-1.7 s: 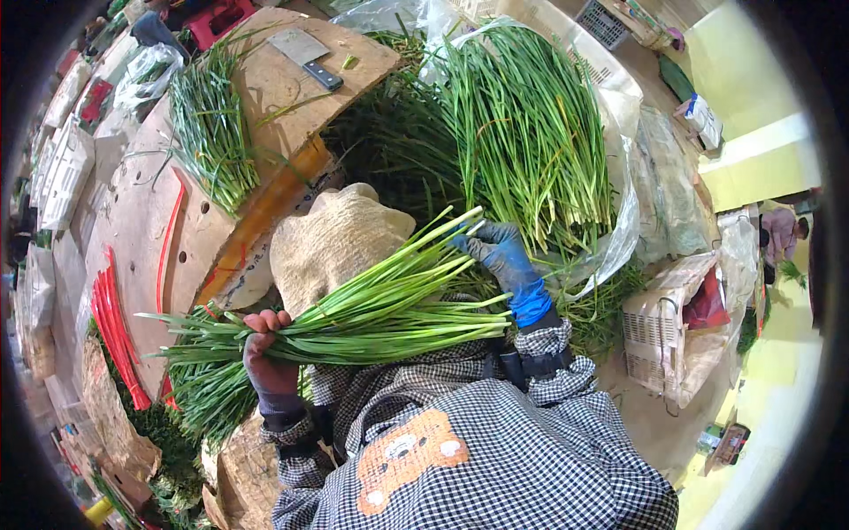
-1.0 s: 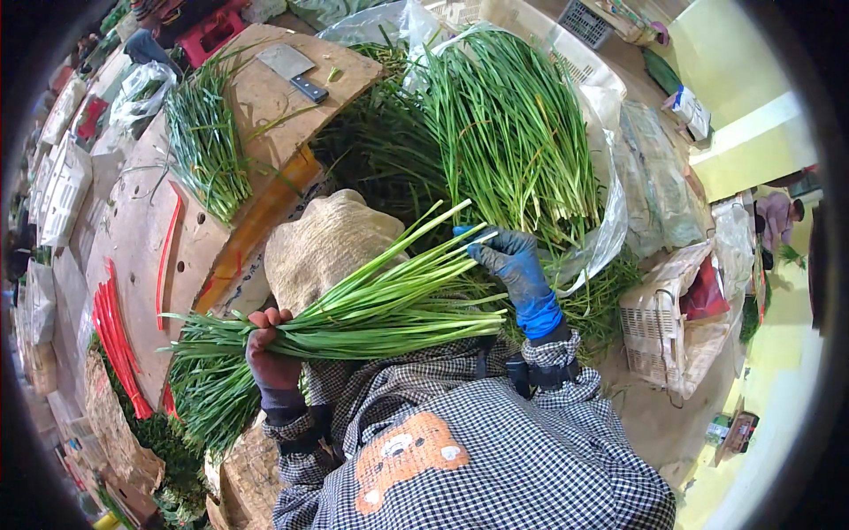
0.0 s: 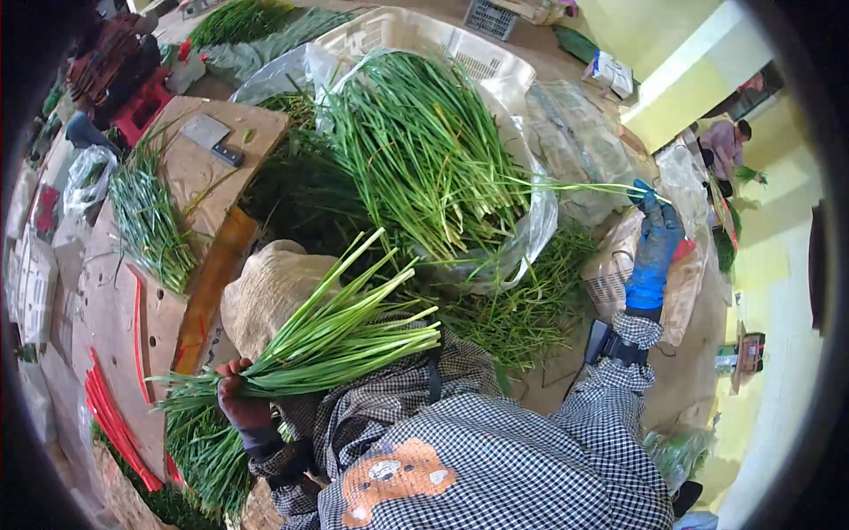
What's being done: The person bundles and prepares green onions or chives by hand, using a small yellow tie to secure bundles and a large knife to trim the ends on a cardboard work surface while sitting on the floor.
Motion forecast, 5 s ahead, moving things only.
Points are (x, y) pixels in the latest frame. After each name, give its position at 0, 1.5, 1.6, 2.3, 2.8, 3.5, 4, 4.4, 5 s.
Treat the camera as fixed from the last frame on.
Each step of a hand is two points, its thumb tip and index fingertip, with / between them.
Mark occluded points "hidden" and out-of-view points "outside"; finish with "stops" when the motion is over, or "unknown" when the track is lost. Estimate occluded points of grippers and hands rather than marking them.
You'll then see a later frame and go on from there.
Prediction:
bunch of bright green chives: (312, 358) (198, 324) (193, 316) (436, 159) (280, 195) (268, 218) (237, 213) (244, 227) (256, 224)
left hand: (230, 381)/(227, 377) (183, 315)/(183, 286) (186, 298)/(188, 268) (257, 308)/(214, 258) (345, 286)/(350, 271) (275, 277)/(309, 257) (288, 268)/(292, 261) (244, 267)/(285, 241) (262, 272)/(288, 249)
right hand: (649, 195)/(647, 184) (281, 359)/(236, 282) (277, 347)/(240, 273) (418, 122)/(411, 104) (288, 191)/(295, 181) (298, 247)/(293, 238) (280, 240)/(284, 230) (307, 247)/(310, 245) (307, 292)/(312, 277)

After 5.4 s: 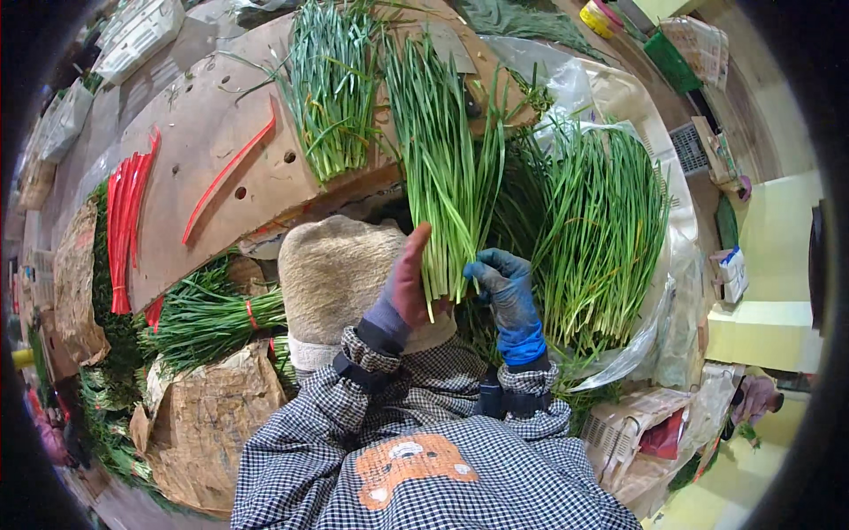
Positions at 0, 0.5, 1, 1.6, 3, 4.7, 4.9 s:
bunch of bright green chives: (447, 179) (445, 175) (453, 182) (443, 172) (446, 174) (447, 167) (463, 186)
left hand: (418, 235)/(451, 227) (455, 248)/(477, 248) (425, 222)/(478, 231) (426, 228)/(467, 234) (460, 255)/(471, 247) (456, 255)/(462, 255) (456, 285)/(461, 280)
right hand: (469, 267)/(469, 268) (544, 385)/(547, 384) (426, 331)/(425, 330) (447, 267)/(464, 265) (487, 248)/(487, 242) (479, 218)/(482, 216) (469, 175)/(474, 156)

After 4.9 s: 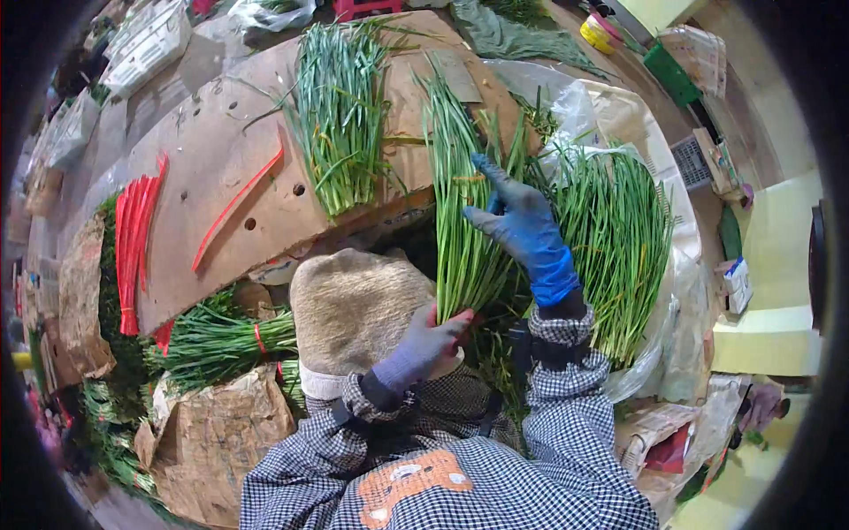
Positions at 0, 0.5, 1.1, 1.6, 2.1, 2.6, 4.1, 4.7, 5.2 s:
bunch of bright green chives: (474, 219) (425, 237) (395, 185) (431, 189) (403, 195) (377, 171) (345, 176) (357, 195) (368, 206)
left hand: (466, 316)/(470, 311) (341, 336)/(342, 327) (312, 266)/(311, 263) (337, 286)/(336, 263) (290, 283)/(294, 244) (267, 262)/(269, 241) (283, 286)/(280, 263) (284, 300)/(282, 270) (306, 323)/(301, 297)
right hand: (479, 210)/(485, 190) (564, 271)/(567, 262) (532, 333)/(533, 329) (504, 274)/(505, 255) (500, 310)/(507, 298) (500, 313)/(507, 305) (575, 272)/(567, 270) (510, 229)/(506, 218) (359, 273)/(361, 252)

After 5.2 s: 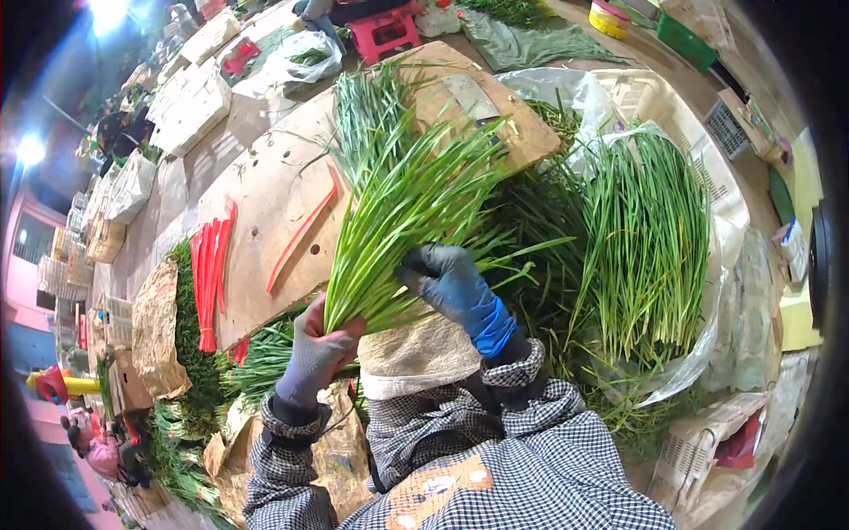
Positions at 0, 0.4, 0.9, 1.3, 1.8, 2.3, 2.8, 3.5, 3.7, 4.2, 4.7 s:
bunch of bright green chives: (405, 223) (379, 246) (200, 226) (169, 284) (135, 259) (325, 203) (307, 199) (296, 199) stops
bunch of blue-green chives with yellowed leaves: (374, 119) (374, 119) (374, 119) (374, 119) (374, 119) (374, 119) (374, 119) (374, 119) (391, 145) (359, 152) (393, 143)
red tie strip: (300, 232) (300, 232) (300, 232) (300, 232) (274, 258) (279, 273) (263, 263) stops
left hand: (358, 322)/(354, 302) (311, 343)/(305, 318) (178, 341)/(190, 321) (167, 348)/(177, 334) (153, 312)/(149, 297) (270, 295)/(256, 257) (263, 300)/(243, 261) (363, 243)/(358, 220) (374, 190)/(382, 187) (377, 183)/(395, 184) (337, 245)/(299, 207)
right hand: (399, 276)/(401, 260) (526, 236)/(531, 238) (483, 242)/(483, 237) (328, 264)/(322, 249) (281, 277)/(285, 275) (294, 288)/(291, 283) (362, 217)/(359, 207) (450, 165)/(468, 146) (413, 180)/(437, 147) (394, 217)/(402, 165) (443, 197)/(440, 164)

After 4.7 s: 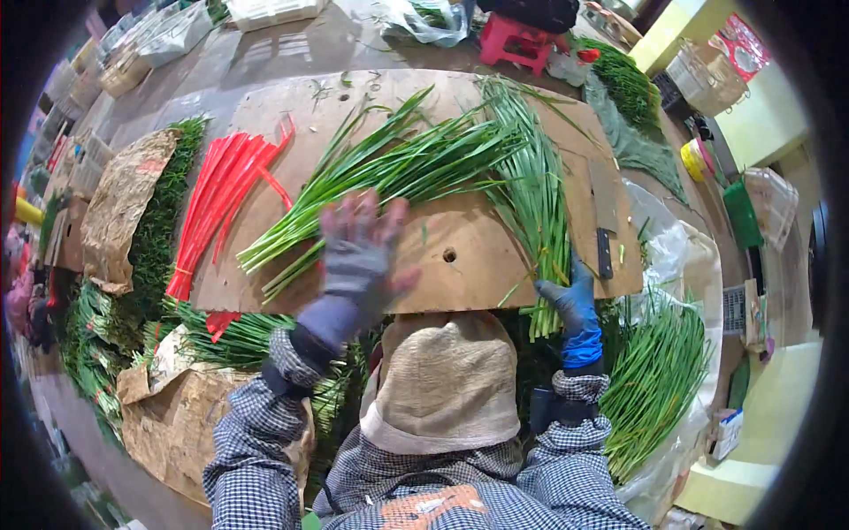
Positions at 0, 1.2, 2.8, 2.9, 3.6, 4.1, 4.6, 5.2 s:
bunch of blue-green chives with yellowed leaves: (537, 205) (584, 295) (565, 308) (568, 315) (564, 313) (564, 311) (568, 324) (577, 321)
left hand: (414, 272)/(401, 206) (549, 357)/(554, 356) (541, 399)/(543, 380) (544, 401)/(545, 384) (547, 407)/(543, 399) stops
right hand: (539, 283)/(551, 246) (564, 360)/(559, 350) (705, 444)/(716, 434) (674, 482)/(692, 472) (573, 325)/(581, 308) (567, 308)/(579, 291) (650, 287)/(650, 280) (724, 331)/(717, 321)

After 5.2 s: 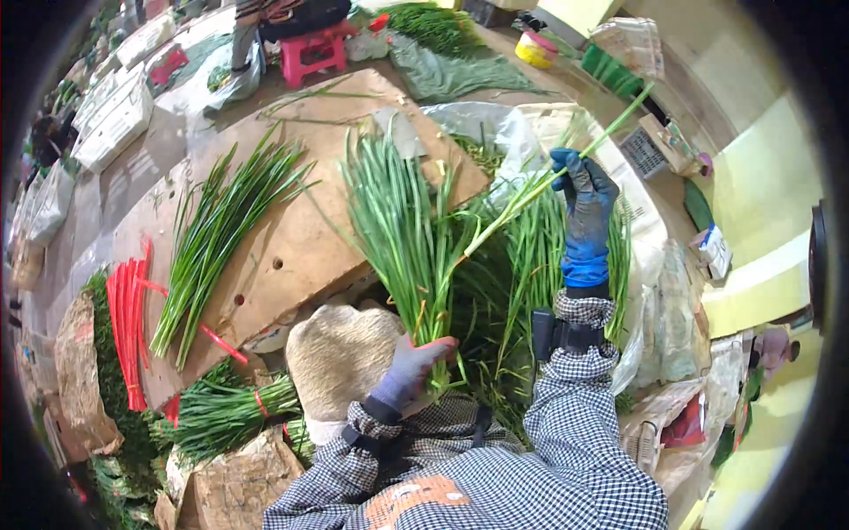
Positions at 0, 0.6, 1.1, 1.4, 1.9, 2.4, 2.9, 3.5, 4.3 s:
left hand: (452, 342)/(447, 334) (433, 332)/(438, 327) (433, 335)/(448, 331) (439, 341)/(450, 332) (442, 341)/(446, 322) (451, 347)/(449, 330) (450, 346)/(452, 347) (465, 345)/(462, 332) (467, 346)/(461, 335)
right hand: (568, 159)/(555, 156) (590, 209)/(576, 206) (499, 257)/(491, 255) (494, 263)/(489, 257) (497, 317)/(495, 302) (493, 310)/(492, 305) (564, 335)/(566, 327) (417, 274)/(422, 255) (417, 297)/(415, 291)

